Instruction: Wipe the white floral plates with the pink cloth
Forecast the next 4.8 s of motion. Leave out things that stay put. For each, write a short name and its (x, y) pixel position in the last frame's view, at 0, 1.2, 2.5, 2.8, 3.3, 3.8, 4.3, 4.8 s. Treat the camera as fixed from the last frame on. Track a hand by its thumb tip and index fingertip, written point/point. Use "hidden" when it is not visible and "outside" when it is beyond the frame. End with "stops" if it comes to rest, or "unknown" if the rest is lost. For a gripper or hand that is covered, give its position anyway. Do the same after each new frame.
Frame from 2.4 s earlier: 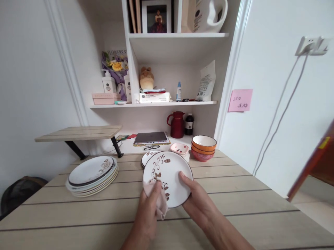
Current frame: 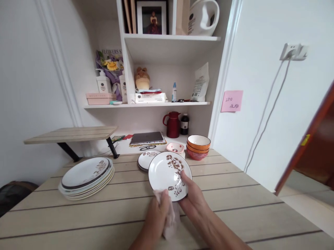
white floral plate: (170, 176) (164, 191) (160, 191) (161, 192) (159, 196) (162, 189) (162, 189) (152, 201)
pink cloth: (169, 212) hidden (175, 197) (159, 184) (163, 186) (168, 193) (160, 189) (166, 191)
right hand: (179, 171)/(173, 169) (173, 176)/(162, 179) (173, 175)/(161, 180) (172, 176)/(159, 179) (170, 178)/(160, 183) (173, 175)/(162, 178) (173, 176)/(162, 179) (167, 180)/(154, 183)

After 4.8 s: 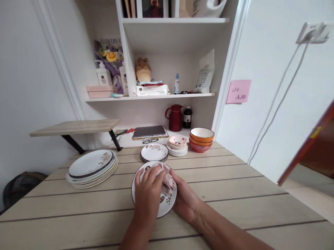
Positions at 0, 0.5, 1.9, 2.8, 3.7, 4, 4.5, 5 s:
white floral plate: (154, 190) (165, 175) (160, 188) (158, 190) (158, 188) (163, 178) (158, 191) (160, 179)
pink cloth: (168, 181) (170, 184) (162, 176) (167, 178) (161, 176) (159, 179) (160, 177) (177, 188)
left hand: (161, 179)/(166, 172) (161, 186)/(165, 178) (151, 178)/(155, 165) (159, 180)/(165, 173) (152, 179)/(156, 167) (150, 182)/(155, 171) (152, 178)/(155, 165) (164, 187)/(172, 176)
right hand: (169, 170)/(156, 174) (179, 165)/(166, 166) (171, 169)/(159, 172) (171, 167)/(157, 173) (170, 169)/(158, 173) (175, 166)/(164, 167) (170, 169)/(158, 174) (174, 166)/(164, 172)

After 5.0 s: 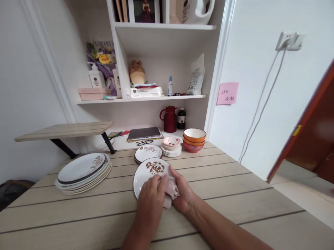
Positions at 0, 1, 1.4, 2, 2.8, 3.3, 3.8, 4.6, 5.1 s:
white floral plate: (154, 181) (155, 181) (155, 182) (152, 186) (154, 181) (155, 183) (151, 190) (150, 193) (158, 179)
pink cloth: (171, 189) (165, 186) (152, 177) (162, 183) (168, 190) (149, 178) (157, 177) (156, 178) (163, 185)
left hand: (158, 189)/(165, 178) (156, 186)/(162, 175) (145, 182)/(148, 169) (154, 185)/(161, 173) (161, 190)/(167, 179) (146, 183)/(146, 171) (151, 183)/(153, 170) (151, 183)/(153, 169) (157, 189)/(159, 177)
right hand: (168, 167)/(157, 174) (169, 166)/(156, 170) (167, 168)/(156, 168) (165, 168)/(154, 173) (168, 167)/(156, 173) (169, 167)/(156, 169) (165, 170)/(153, 175) (163, 172)/(151, 176) (171, 167)/(159, 167)

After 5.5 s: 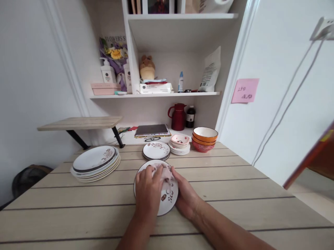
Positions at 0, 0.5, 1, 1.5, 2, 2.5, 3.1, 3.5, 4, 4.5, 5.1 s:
white floral plate: (156, 187) (166, 174) (161, 182) (161, 181) (164, 177) (158, 185) (164, 176) (159, 184) (160, 183) (165, 176) (160, 186)
pink cloth: (166, 175) (167, 177) (156, 170) (168, 177) (159, 174) (173, 179) (169, 179) (154, 170) (175, 183) (160, 175) (157, 170)
left hand: (160, 180)/(163, 166) (162, 182)/(163, 170) (152, 176)/(152, 165) (161, 181)/(165, 168) (155, 179)/(156, 169) (164, 181)/(169, 169) (162, 184)/(165, 171) (150, 175)/(149, 165) (165, 186)/(170, 173) (153, 180)/(156, 169) (152, 176)/(153, 164)
right hand: (171, 167)/(159, 171) (180, 164)/(167, 164) (174, 166)/(162, 168) (175, 165)/(163, 168) (178, 164)/(165, 164) (173, 165)/(160, 171) (178, 163)/(165, 164) (172, 166)/(160, 170) (174, 164)/(162, 170) (177, 164)/(166, 164) (170, 167)/(160, 172)

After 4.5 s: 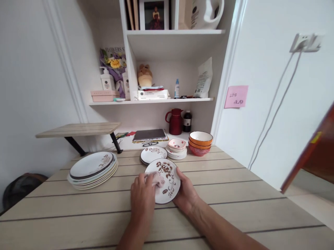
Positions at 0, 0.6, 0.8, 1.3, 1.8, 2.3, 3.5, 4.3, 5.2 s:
white floral plate: (162, 181) (157, 191) (159, 185) (160, 182) (166, 177) (158, 188) (160, 185) (158, 188) (157, 193)
pink cloth: (158, 181) (155, 175) (155, 177) (168, 184) (162, 182) (154, 175) (169, 185) (170, 184) (160, 177)
left hand: (151, 185)/(154, 174) (150, 181)/(150, 169) (149, 183)/(149, 171) (159, 187)/(167, 178) (154, 184)/(159, 177) (149, 180)/(151, 169) (160, 188)/(168, 178) (161, 186)/(167, 174) (152, 181)/(154, 168)
right hand: (174, 169)/(163, 169) (167, 172)/(158, 177) (169, 172)/(159, 174) (173, 169)/(161, 171) (177, 166)/(166, 166) (169, 171)/(159, 175) (172, 169)/(160, 173) (170, 170)/(160, 175) (168, 172)/(157, 176)

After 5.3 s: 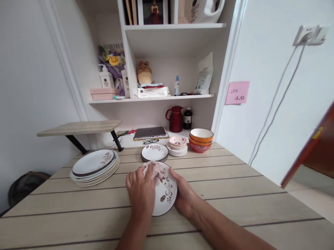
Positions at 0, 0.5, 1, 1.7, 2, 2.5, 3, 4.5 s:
white floral plate: (158, 188) (163, 180) (166, 178) (165, 183) (163, 182) (166, 185) (163, 183) (166, 185)
pink cloth: (158, 172) (169, 176) (168, 178) (166, 184) (164, 182) (158, 186) (168, 175) (172, 169)
left hand: (151, 177)/(153, 164) (165, 182)/(165, 165) unknown
right hand: (169, 168)/(158, 173) (175, 163)/(164, 167) (176, 164)/(164, 167) (172, 167)/(168, 168) (173, 168)/(172, 156) (168, 192)/(155, 180) (178, 178)/(167, 169) (178, 172)/(173, 159)

